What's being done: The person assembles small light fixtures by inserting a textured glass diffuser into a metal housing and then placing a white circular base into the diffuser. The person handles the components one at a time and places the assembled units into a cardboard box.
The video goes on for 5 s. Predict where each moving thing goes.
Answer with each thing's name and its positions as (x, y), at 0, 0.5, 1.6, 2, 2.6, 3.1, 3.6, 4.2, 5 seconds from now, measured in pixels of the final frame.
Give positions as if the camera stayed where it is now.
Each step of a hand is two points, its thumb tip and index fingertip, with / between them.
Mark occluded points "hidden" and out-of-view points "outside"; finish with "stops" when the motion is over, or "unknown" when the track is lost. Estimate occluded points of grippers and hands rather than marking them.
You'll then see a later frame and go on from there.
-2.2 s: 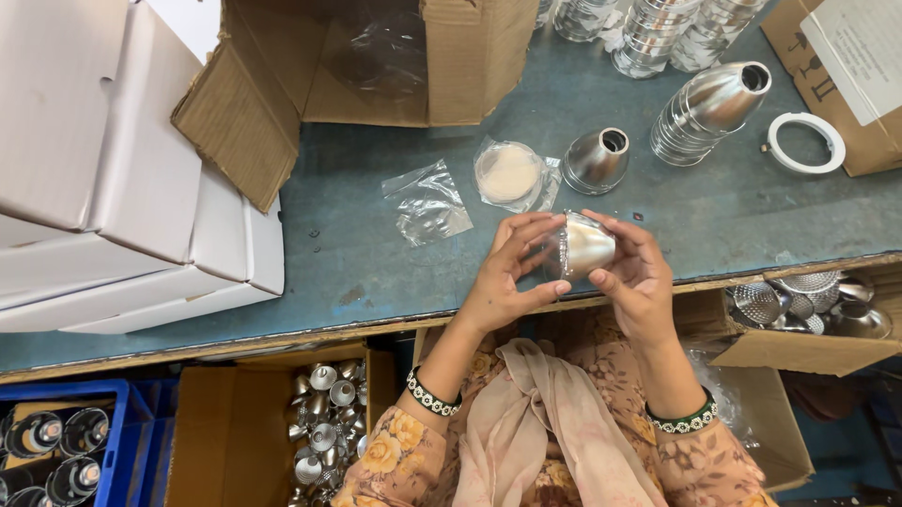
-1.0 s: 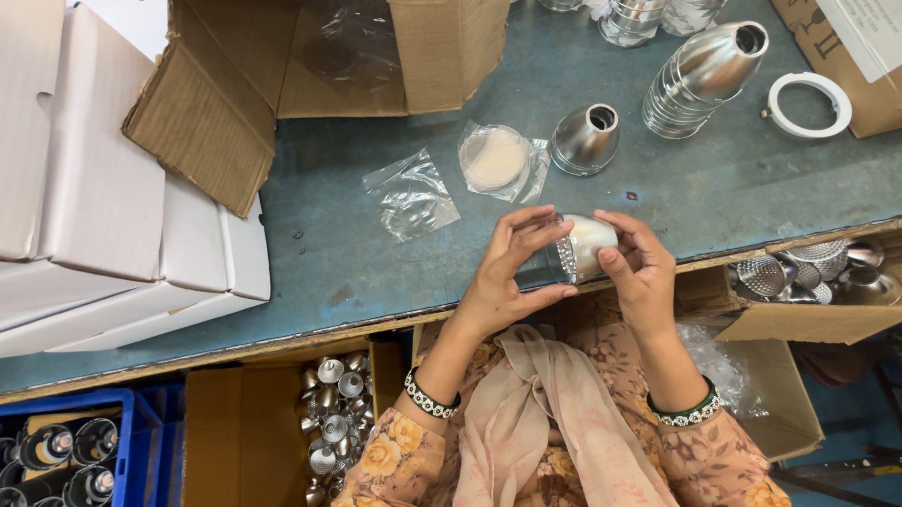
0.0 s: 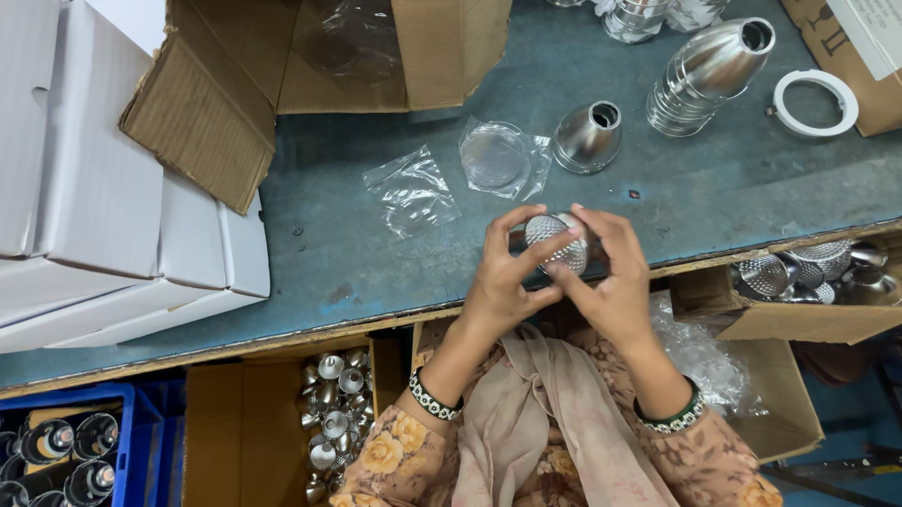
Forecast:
silver cone reflector: (561, 245) (571, 236) (584, 233) (577, 256) (575, 258) (571, 267) (845, 279) hidden hidden
clear glass disc: (555, 245) (570, 246) (586, 243) (576, 262) (574, 263) (570, 270) hidden hidden hidden
left hand: (566, 282)/(571, 228) (557, 262)/(548, 206) (567, 268)/(557, 209) (557, 261)/(563, 223) (558, 265)/(565, 228) (527, 269)/(516, 212) (537, 269)/(539, 242) (551, 270)/(552, 247) (549, 254)/(553, 237)
right hand: (564, 265)/(582, 214) (573, 258)/(589, 210) (602, 234)/(610, 221) (575, 259)/(587, 227) (570, 262)/(580, 238) (601, 276)/(600, 236) (849, 276)/(898, 270) (901, 249)/outside (557, 146)/(594, 122)

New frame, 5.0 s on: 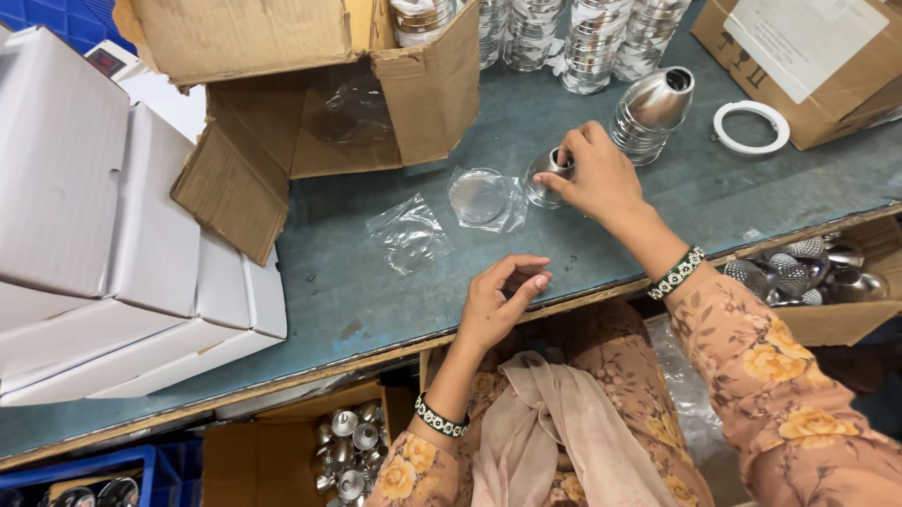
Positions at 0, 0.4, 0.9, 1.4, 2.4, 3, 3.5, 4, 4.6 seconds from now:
silver cone reflector: (551, 175) (551, 172) (617, 188) (585, 205) (617, 224) (628, 233) (627, 234) (628, 225) (594, 211)
clear glass disc: hidden hidden hidden hidden (511, 229) (551, 244) (557, 251) (558, 259) (552, 253)
left hand: (541, 278)/(544, 263) (542, 278)/(545, 262) (538, 274)/(541, 258) (504, 210)/(485, 156) (490, 220)/(514, 201) (543, 245)/(540, 243) (558, 267)/(557, 236) (568, 291)/(566, 223) (565, 287)/(553, 218)
right hand: (538, 183)/(568, 160) (540, 183)/(568, 162) (661, 177)/(631, 172) (629, 190)/(602, 191) (660, 196)/(622, 205) (674, 204)/(618, 209) (674, 205)/(617, 214) (678, 205)/(630, 208) (635, 221)/(611, 187)

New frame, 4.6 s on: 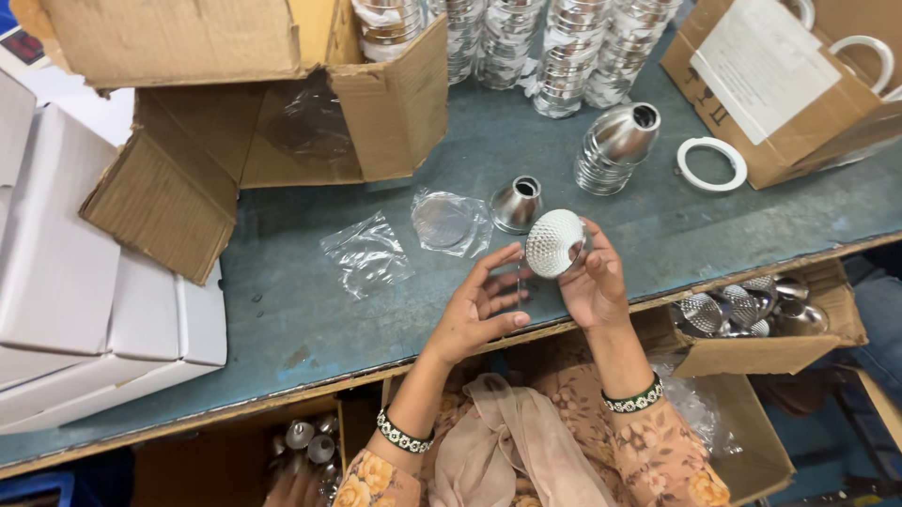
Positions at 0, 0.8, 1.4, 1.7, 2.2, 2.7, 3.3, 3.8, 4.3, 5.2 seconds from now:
silver cone reflector: (557, 244) (541, 267) (538, 271) (536, 272) (534, 262) (523, 268) (540, 262) (542, 274) (549, 264) (532, 284)
clear glass disc: (513, 284) (514, 275) (517, 278) (516, 277) (519, 270) (520, 269) (541, 272) (544, 284) (552, 274) (533, 293)
left hand: (525, 321)/(516, 248) (532, 315)/(515, 249) (534, 317)/(516, 250) (537, 317)/(514, 249) (543, 306)/(515, 241) (539, 302)/(523, 249) (531, 290)/(512, 243) stops
right hand: (596, 257)/(575, 218) (549, 282)/(548, 236) (554, 279)/(546, 239) (552, 279)/(542, 239) (561, 266)/(547, 230) (525, 290)/(529, 234) (541, 279)/(548, 237) (540, 292)/(540, 264) (572, 258)/(567, 245) (542, 281)/(540, 266)

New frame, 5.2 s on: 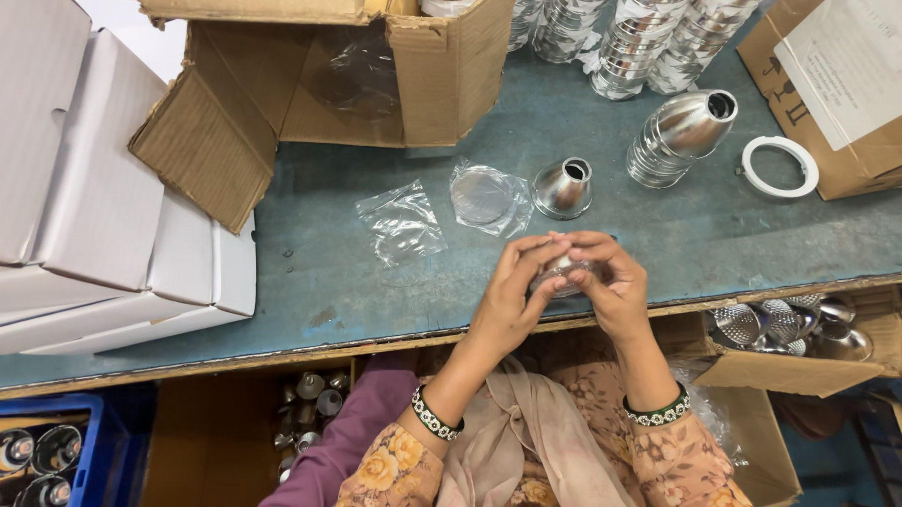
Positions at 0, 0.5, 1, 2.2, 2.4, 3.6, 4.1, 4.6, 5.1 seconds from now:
silver cone reflector: (567, 273) (569, 264) (565, 274) (793, 303) hidden hidden hidden hidden hidden
silver cone reflector: (564, 187) (564, 187) (564, 187) (564, 187) (564, 187) (566, 180) (576, 180) (591, 227) (590, 228)
left hand: (565, 285)/(564, 243) (561, 285)/(546, 236) (551, 283)/(533, 243) (556, 292)/(557, 278) (555, 291)/(556, 278) (550, 261)/(546, 272) (549, 262)/(546, 271) (493, 213)/(484, 166) (495, 208)/(484, 152)
right hand: (577, 271)/(577, 255) (567, 278)/(568, 253) (561, 271)/(562, 254) (773, 280)/(822, 279) (787, 283)/(824, 283) (551, 188)/(581, 165) (560, 185)/(593, 167) (645, 226)/(608, 227) (638, 225)/(598, 224)

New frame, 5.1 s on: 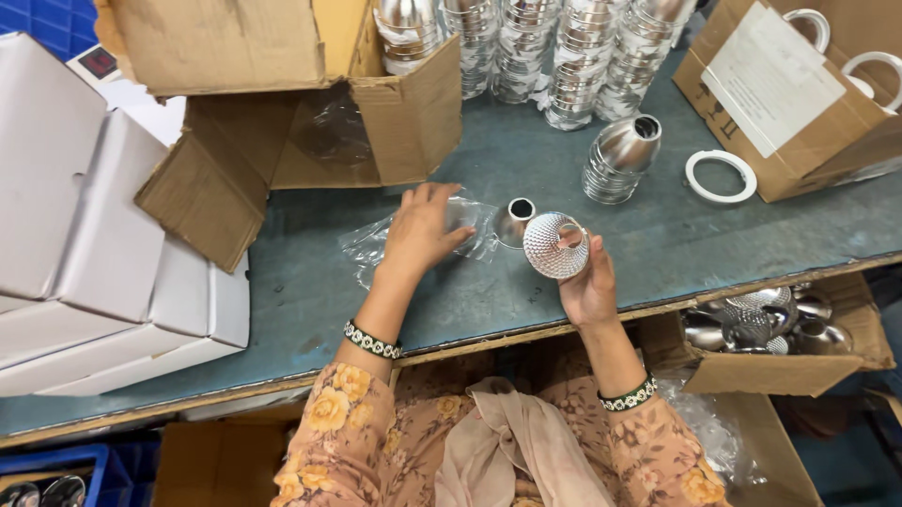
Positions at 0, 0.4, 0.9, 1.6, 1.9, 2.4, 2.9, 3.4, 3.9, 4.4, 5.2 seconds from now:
silver cone reflector: (557, 245) (559, 257) (594, 277) (582, 279) (588, 280) (568, 255) (542, 267) (539, 272) (536, 271) (534, 272) (518, 283)
clear glass disc: hidden (495, 258) (523, 273) (529, 289) (532, 288) (512, 275) (517, 273) (515, 274) (513, 275) (513, 276) (516, 284)
left hand: (472, 235)/(458, 186) (505, 282)/(490, 229) (521, 287)/(503, 262) (534, 312)/(530, 271) (534, 318)/(534, 273) (525, 305)/(515, 245) (529, 309)/(514, 247) unknown
right hand: (603, 239)/(568, 242) (611, 255)/(576, 251) (647, 262)/(589, 272) (632, 259)/(578, 270) (639, 258)/(584, 272) (595, 277)/(598, 232) (544, 298)/(557, 240) (545, 289)/(553, 246) (539, 291)/(552, 248) (539, 291)/(551, 247) (519, 314)/(524, 253)

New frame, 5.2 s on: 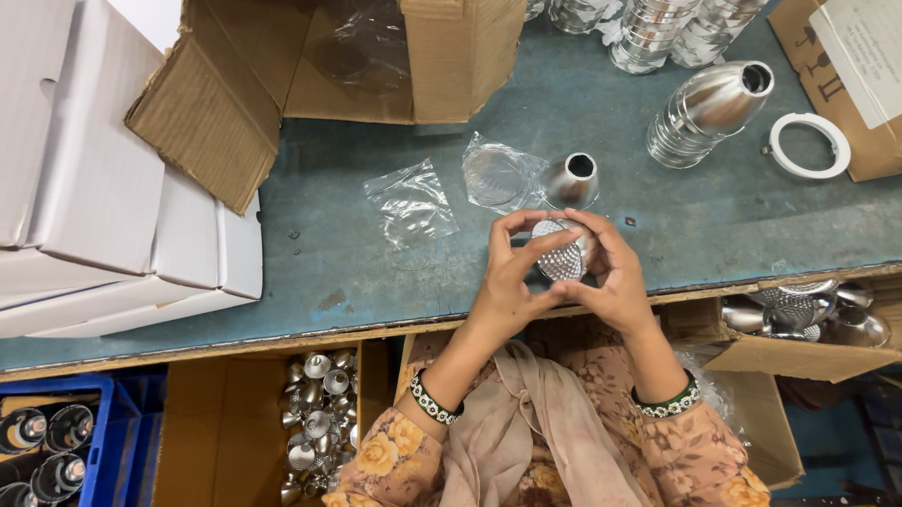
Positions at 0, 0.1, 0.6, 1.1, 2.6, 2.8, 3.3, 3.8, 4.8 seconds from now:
silver cone reflector: (562, 251) (564, 252) (584, 254) (579, 256) (568, 263) (535, 253) (802, 348) (760, 305) hidden
clear glass disc: (558, 251) (561, 252) (584, 257) (582, 267) (566, 270) (532, 258) (802, 348) hidden hidden
left hand: (573, 285)/(574, 233) (573, 289)/(578, 236) (574, 277)/(557, 220) (569, 279)/(557, 219) (551, 261)/(552, 231) (521, 250)/(518, 214) (520, 262)/(520, 230) (519, 263)/(519, 240) (519, 266)/(523, 249)
right hand: (558, 283)/(570, 217) (555, 272)/(567, 218) (597, 256)/(594, 220) (569, 269)/(573, 255) (569, 262)/(575, 231) (550, 268)/(558, 225) (805, 359)/(815, 357) (725, 317)/(741, 294) (717, 308)/(751, 294)

